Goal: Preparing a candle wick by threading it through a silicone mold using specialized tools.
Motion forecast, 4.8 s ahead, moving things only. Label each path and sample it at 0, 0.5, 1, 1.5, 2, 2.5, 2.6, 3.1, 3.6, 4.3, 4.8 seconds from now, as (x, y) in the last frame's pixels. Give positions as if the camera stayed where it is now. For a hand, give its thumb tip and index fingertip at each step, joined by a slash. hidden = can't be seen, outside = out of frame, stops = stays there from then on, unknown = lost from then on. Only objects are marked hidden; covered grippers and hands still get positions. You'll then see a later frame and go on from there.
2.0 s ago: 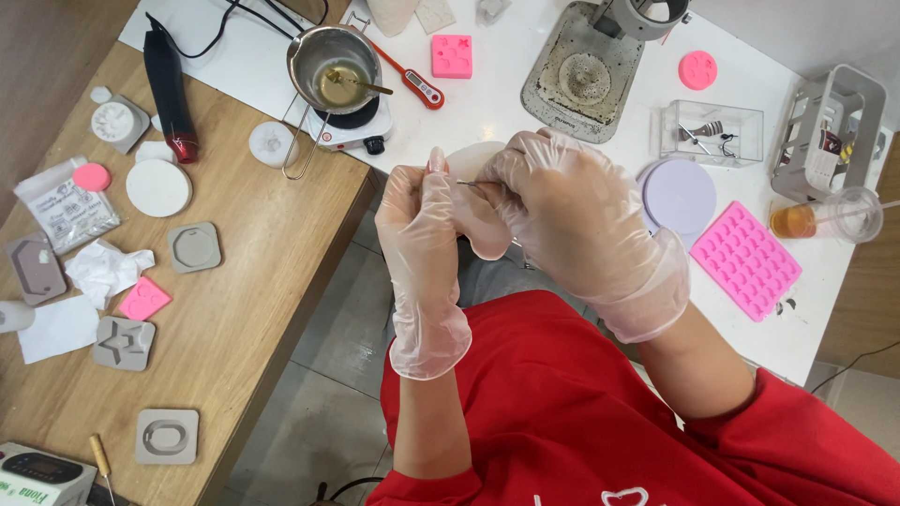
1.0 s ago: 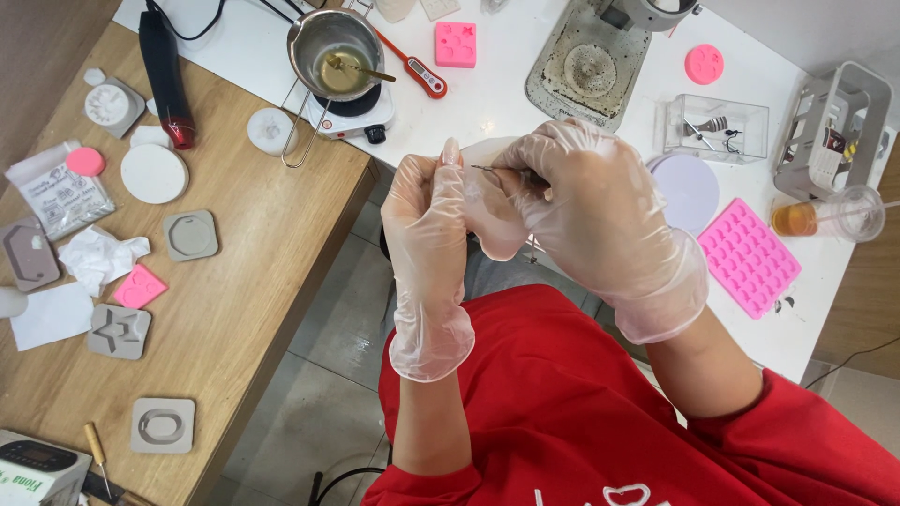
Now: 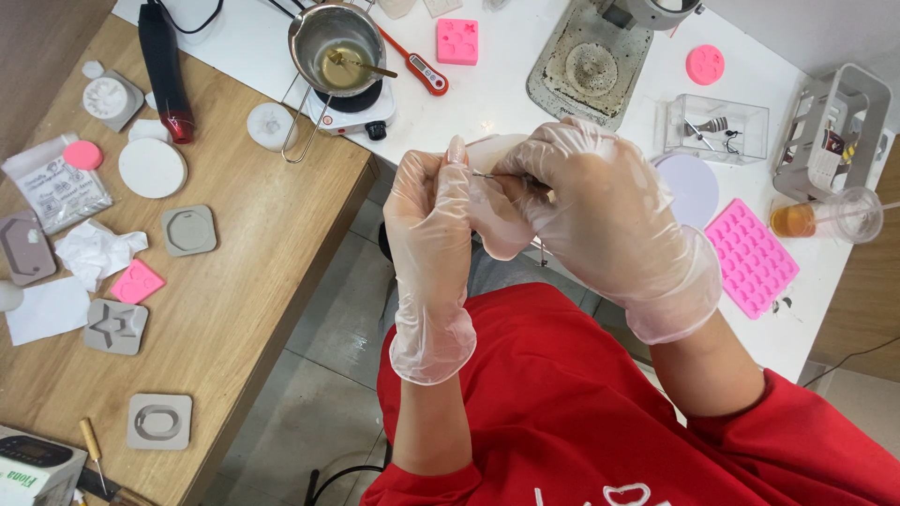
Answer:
translucent silicone mold: (496, 197) (499, 197) (502, 196) (506, 198) (518, 203) (511, 198) (511, 198) (515, 199) (516, 207) stops
dark-handled metal needle tool: (503, 177) (506, 175) (514, 171) (517, 179) (549, 185) (533, 197) (533, 197) (540, 191) (519, 185) stops
candle wick with metal tab: (543, 253) (546, 250) (550, 248) (554, 254) (572, 261) (565, 272) stops
left hand: (453, 151)/(464, 167) (456, 152)/(465, 169) (461, 152)/(471, 171) (469, 159)/(477, 165) (499, 188)/(482, 162) (493, 182)/(481, 157) (489, 188)/(481, 157) (494, 174)/(492, 160) (475, 161)/(486, 170) (477, 161)/(489, 166) (480, 162)/(493, 167)
right hand: (509, 188)/(504, 175) (513, 184)/(510, 169) (515, 178)/(508, 162) (517, 187)/(504, 171) (529, 189)/(524, 174) (529, 210)/(513, 177) (526, 213)/(516, 179) (533, 207)/(512, 172) (537, 205)/(529, 174) (537, 195)/(521, 165) (537, 198)/(523, 167)

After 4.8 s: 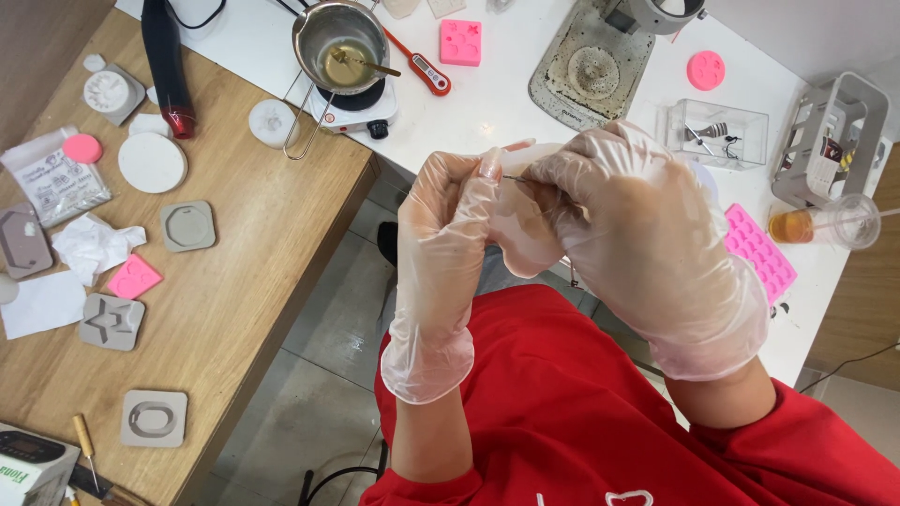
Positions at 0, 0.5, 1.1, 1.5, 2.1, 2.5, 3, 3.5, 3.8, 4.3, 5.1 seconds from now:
translucent silicone mold: (523, 211) (526, 204) (518, 188) (528, 188) (520, 193) (497, 187) (481, 189) (470, 187) (482, 185) (470, 186) (476, 174)
dark-handled metal needle tool: (523, 180) (527, 178) (531, 182) (560, 172) (555, 167) (568, 164) (530, 185) (539, 199) (539, 176) (524, 184) (516, 167)
candle wick with metal tab: (572, 274) hidden hidden hidden (556, 234) (541, 210) hidden hidden hidden hidden (516, 194)
left hand: (486, 162)/(498, 168) (499, 167)/(499, 166) (501, 173)/(492, 148) (495, 161)/(487, 129) (501, 162)/(506, 141) (467, 158)/(464, 135) (469, 155)/(468, 157) (439, 145)/(455, 155) (470, 140)/(469, 134) (456, 142)/(472, 146) (454, 134)/(456, 140)
right hand: (543, 199)/(529, 167) (543, 210)/(528, 164) (539, 202)/(528, 162) (541, 175)/(540, 152) (528, 167)/(534, 148) (543, 150)/(532, 147) (502, 190)/(500, 171) (500, 201)/(500, 188) (497, 167)/(487, 167) (489, 183)/(487, 174) (543, 143)/(535, 164)

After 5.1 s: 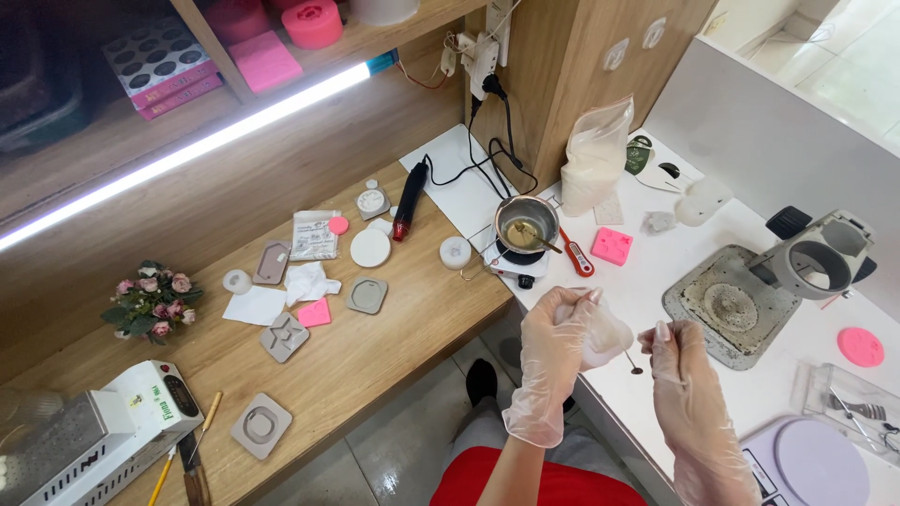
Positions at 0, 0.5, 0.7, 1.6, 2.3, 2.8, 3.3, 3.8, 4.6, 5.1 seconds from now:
translucent silicone mold: (602, 332) (598, 326) (606, 324) (606, 325) (609, 329) (603, 340) (605, 353) (609, 358) stops
dark-handled metal needle tool: (637, 338) (636, 322) (650, 317) (635, 332) (647, 334) (632, 335) (625, 341) (623, 341) (625, 344) (631, 336)
left hand: (594, 297)/(594, 302) (591, 301)/(590, 299) (596, 298)/(593, 298) (589, 298)/(598, 280) (591, 308)/(587, 286) (578, 305)/(582, 313) (586, 308)/(588, 322) (592, 311)/(593, 329) (598, 315)/(598, 328) (600, 317)/(601, 328)
right hand: (665, 330)/(652, 345) (625, 316)/(624, 288) (633, 306)/(637, 283) (618, 321)/(624, 302) (632, 328)/(635, 315) (632, 336)/(630, 322) (633, 348)/(627, 327) (633, 357)/(632, 339) (637, 357)/(635, 343) (643, 350)/(639, 332)

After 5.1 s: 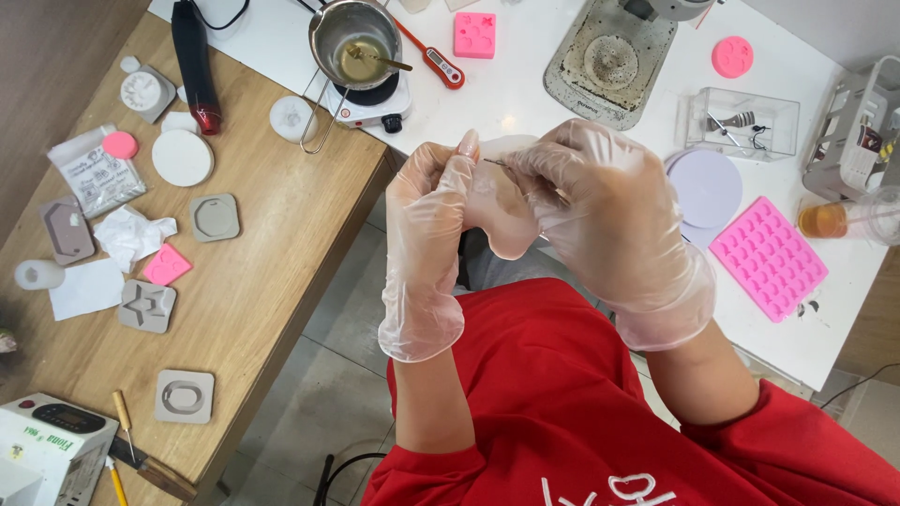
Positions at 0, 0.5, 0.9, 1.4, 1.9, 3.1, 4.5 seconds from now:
left hand: (468, 149)/(474, 162) (470, 147)/(473, 165) (472, 145)/(476, 163) (473, 143)/(476, 163) (477, 146)/(479, 162) (482, 146)/(487, 161) (486, 145)/(484, 159)
right hand: (522, 177)/(510, 156) (520, 187)/(511, 169) (527, 194)/(517, 174) (518, 201)/(508, 182) (522, 202)/(514, 185) (525, 185)/(509, 160) (531, 184)/(522, 158)

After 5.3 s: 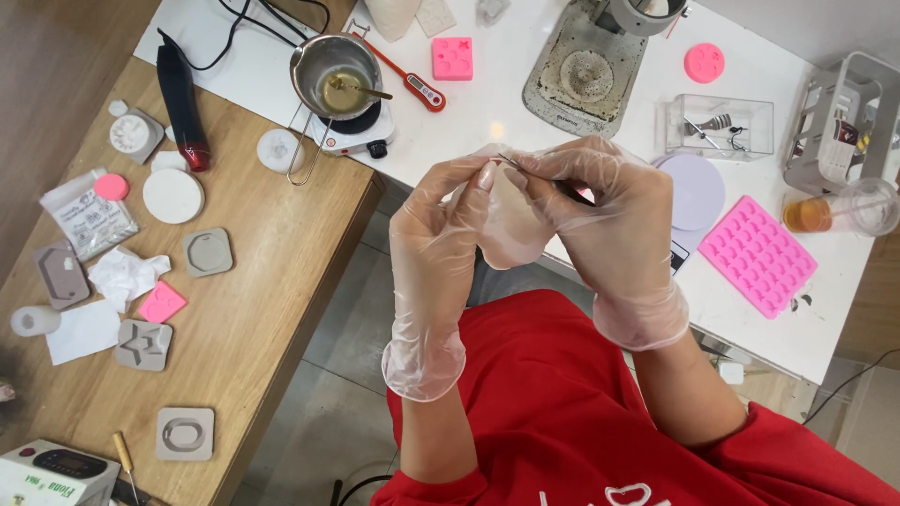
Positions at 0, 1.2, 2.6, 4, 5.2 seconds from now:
dark-handled metal needle tool: (554, 183) (557, 183) (559, 178) (490, 192) (523, 198)
left hand: (487, 178)/(497, 163) (489, 176)/(477, 129) (502, 180)/(502, 141) (462, 169)/(475, 183) (481, 217)/(474, 177)
right hand: (529, 180)/(528, 161) (528, 177)/(526, 154) (529, 172)/(529, 155) (515, 210)/(505, 195) (517, 201)/(517, 190)

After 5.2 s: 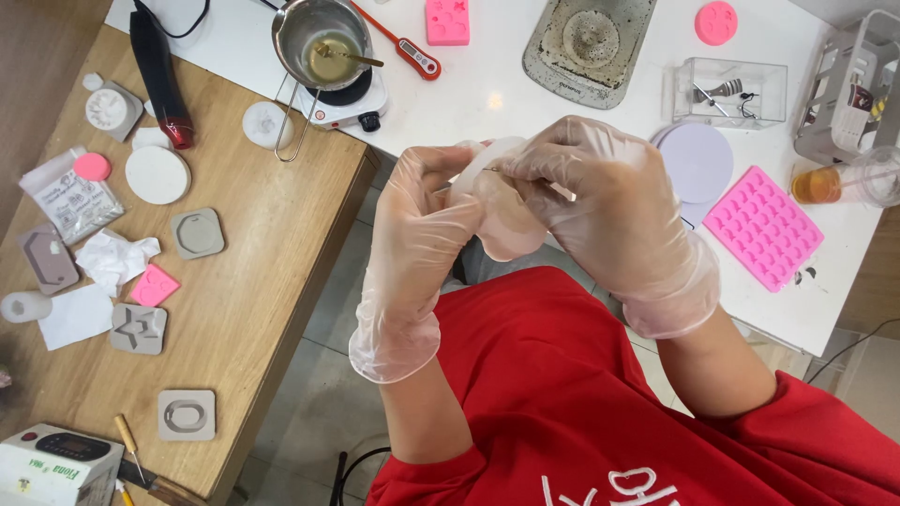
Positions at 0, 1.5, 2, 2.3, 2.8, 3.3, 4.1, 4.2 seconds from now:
translucent silicone mold: (501, 200) (496, 200) (499, 185) (489, 158) (545, 147) (720, 181) outside outside
dark-handled metal needle tool: (523, 176) (502, 172) (505, 170) (554, 173) (596, 165) hidden hidden hidden
left hand: (478, 197)/(469, 153) (474, 183)/(472, 150) (486, 180)/(473, 141) (505, 176)/(472, 142) (586, 191)/(519, 150) (780, 266)/(662, 148) outside outside
right hand: (516, 179)/(517, 168) (512, 186)/(517, 179) (506, 179)/(509, 169) (512, 162)/(534, 147) (566, 162)/(595, 156) (737, 250)/(735, 196) (888, 243)/(892, 205) (842, 224)/(899, 198)

